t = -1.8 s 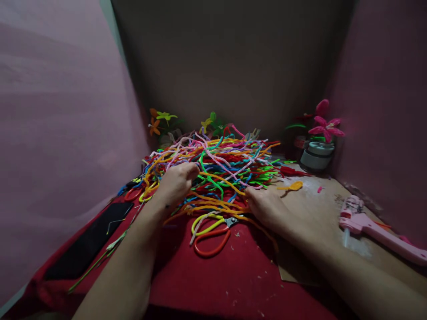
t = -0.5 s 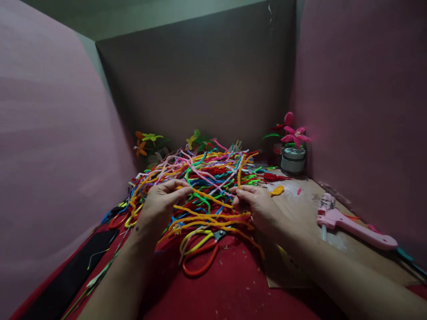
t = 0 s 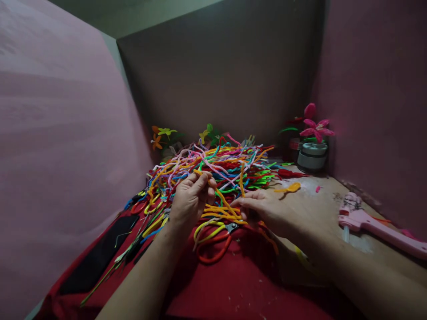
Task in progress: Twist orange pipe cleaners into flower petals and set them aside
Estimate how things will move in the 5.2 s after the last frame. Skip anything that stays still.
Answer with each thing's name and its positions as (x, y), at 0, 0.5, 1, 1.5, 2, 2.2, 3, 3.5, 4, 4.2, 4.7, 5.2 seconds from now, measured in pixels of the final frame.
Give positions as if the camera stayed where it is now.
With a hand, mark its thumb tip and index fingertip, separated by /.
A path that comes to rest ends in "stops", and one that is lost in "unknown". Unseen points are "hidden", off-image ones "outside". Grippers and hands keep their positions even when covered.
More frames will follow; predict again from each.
orange pipe cleaner: (230, 205) (228, 196) (229, 196) (234, 191) (247, 196) (246, 195) (236, 192) (230, 193) (233, 187) (230, 185) (230, 193) (231, 195)
left hand: (212, 176)/(211, 176) (224, 185)/(227, 182) (233, 192)/(237, 194) (231, 190)/(235, 191) (243, 202)/(246, 207) (242, 198)/(246, 193) (233, 189)/(237, 195) (230, 187)/(229, 189) (235, 194)/(235, 196) (236, 194)/(236, 194) (236, 193)/(238, 199) (231, 187)/(231, 193)
right hand: (235, 202)/(236, 212) (232, 206)/(237, 219) (232, 206)/(242, 218) (243, 190)/(242, 190) (260, 168)/(256, 184) (255, 172)/(252, 185) (240, 200)/(238, 198) (230, 215)/(229, 204) (236, 197)/(239, 212) (236, 194)/(234, 204) (235, 212)/(233, 212) (238, 194)/(229, 209)

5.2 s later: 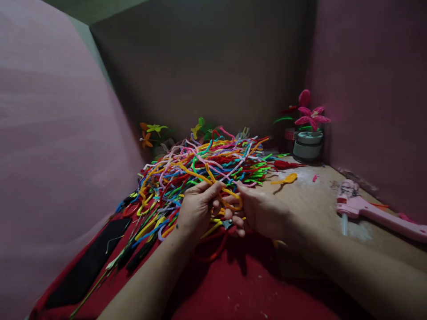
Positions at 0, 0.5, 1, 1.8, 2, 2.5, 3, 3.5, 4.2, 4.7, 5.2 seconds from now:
orange pipe cleaner: (225, 191) (218, 188) (216, 185) (212, 182) (212, 183) (213, 182) (215, 186) (217, 184) (221, 185) (224, 184) (228, 189)
left hand: (224, 182)/(224, 189) (223, 184)/(223, 193) (224, 184)/(224, 188) (233, 195)/(232, 196) (230, 192)/(230, 195) (232, 196)/(231, 196) (229, 192)/(229, 202) (229, 186)/(227, 196) (233, 189)/(228, 194) (231, 189)/(235, 190) (231, 191)/(228, 191)
right hand: (232, 189)/(223, 205) (230, 195)/(228, 206) (230, 198)/(229, 209) (233, 202)/(232, 202) (231, 205)/(231, 207) (232, 204)/(231, 204) (231, 198)/(232, 208) (228, 205)/(234, 213) (230, 205)/(233, 207) (233, 204)/(236, 203) (233, 200)/(235, 202)

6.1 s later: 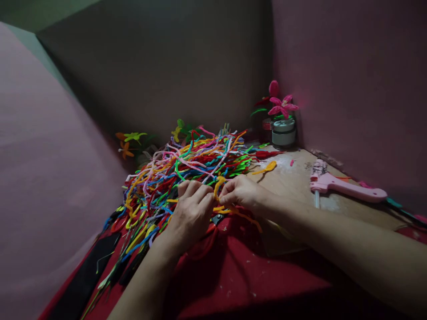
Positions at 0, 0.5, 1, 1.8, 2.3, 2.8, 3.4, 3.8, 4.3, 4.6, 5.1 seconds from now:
orange pipe cleaner: (218, 188) (209, 197) (208, 191) (205, 188) (215, 194) (212, 200) (213, 200) (211, 201) (213, 203) (215, 204) (219, 209)
left hand: (215, 201)/(215, 206) (214, 205)/(208, 210) (204, 200)/(208, 193) (207, 193)/(206, 198) (211, 200)/(216, 203) (211, 200)/(210, 209) (211, 194)/(210, 204) (206, 192)/(204, 202) (208, 197)/(208, 205) (212, 197)/(215, 203) (212, 195)/(213, 197)
right hand: (221, 204)/(222, 203) (220, 202)/(218, 208) (213, 196)/(211, 202) (212, 197)/(214, 202) (218, 197)/(218, 206) (214, 199)/(216, 206) (216, 202)/(219, 208) (217, 207)/(217, 211) (212, 201)/(214, 208) (214, 208)/(219, 211) (210, 206)/(214, 212)

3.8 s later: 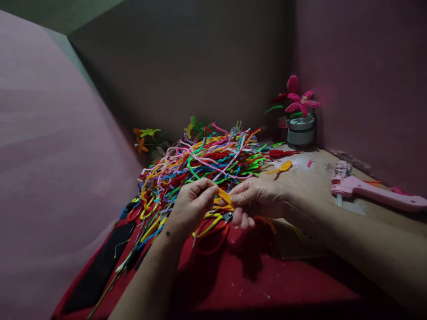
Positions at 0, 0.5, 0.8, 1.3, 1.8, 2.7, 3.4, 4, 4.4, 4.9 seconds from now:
orange pipe cleaner: (225, 196) (227, 199) (229, 200) (232, 206) (232, 206) (230, 203) stops
left hand: (220, 188)/(217, 198) (222, 193)/(221, 201) (226, 193)/(228, 199) (226, 191)/(227, 193) (226, 189)/(225, 195) (226, 189)/(222, 199) (227, 192)/(224, 202) (226, 191)/(223, 199) (228, 193)/(221, 203) (221, 187)/(219, 196)
right hand: (231, 203)/(231, 207) (227, 196)/(228, 204) (227, 204)/(233, 207) (224, 201)/(227, 208) (227, 202)/(229, 211) (227, 206)/(232, 217) (230, 207)/(233, 215) (229, 204)/(227, 209) (233, 209)/(232, 217) (227, 205)/(229, 210)

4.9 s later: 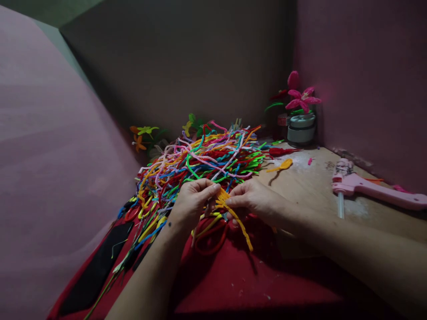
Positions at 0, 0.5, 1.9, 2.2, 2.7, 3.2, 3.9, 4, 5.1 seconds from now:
orange pipe cleaner: (228, 204) (227, 204) (229, 204) (231, 209) (238, 189) (242, 186) (235, 183) (234, 182) (231, 189)
left hand: (221, 186)/(218, 194) (222, 184)/(219, 194) (224, 189)/(219, 200) (227, 191)/(224, 200) (232, 196)/(239, 189) (241, 215)/(255, 206) (231, 197)/(235, 197) (232, 198)/(235, 199) (234, 206)/(234, 210)
right hand: (227, 204)/(229, 209) (225, 203)/(227, 211) (228, 208)/(233, 216) (227, 202)/(233, 211) (235, 183)/(239, 184) (237, 183)/(243, 182) (232, 184)/(237, 187) (232, 184)/(239, 188) (235, 195)/(232, 200)

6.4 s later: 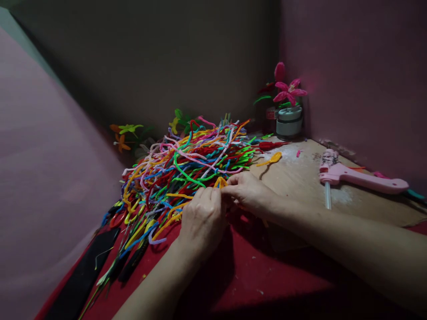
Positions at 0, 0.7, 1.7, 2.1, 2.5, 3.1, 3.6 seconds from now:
left hand: (219, 200)/(219, 205) (220, 199)/(222, 200) (216, 191)/(212, 193) (212, 191)/(217, 181) (214, 196)/(220, 194) (227, 210)/(233, 201) (219, 188)/(218, 189)
right hand: (223, 196)/(228, 199) (223, 195)/(225, 196) (218, 191)/(217, 190) (216, 184)/(214, 185) (214, 186)/(219, 189) (218, 184)/(222, 188) (220, 183)/(226, 186)

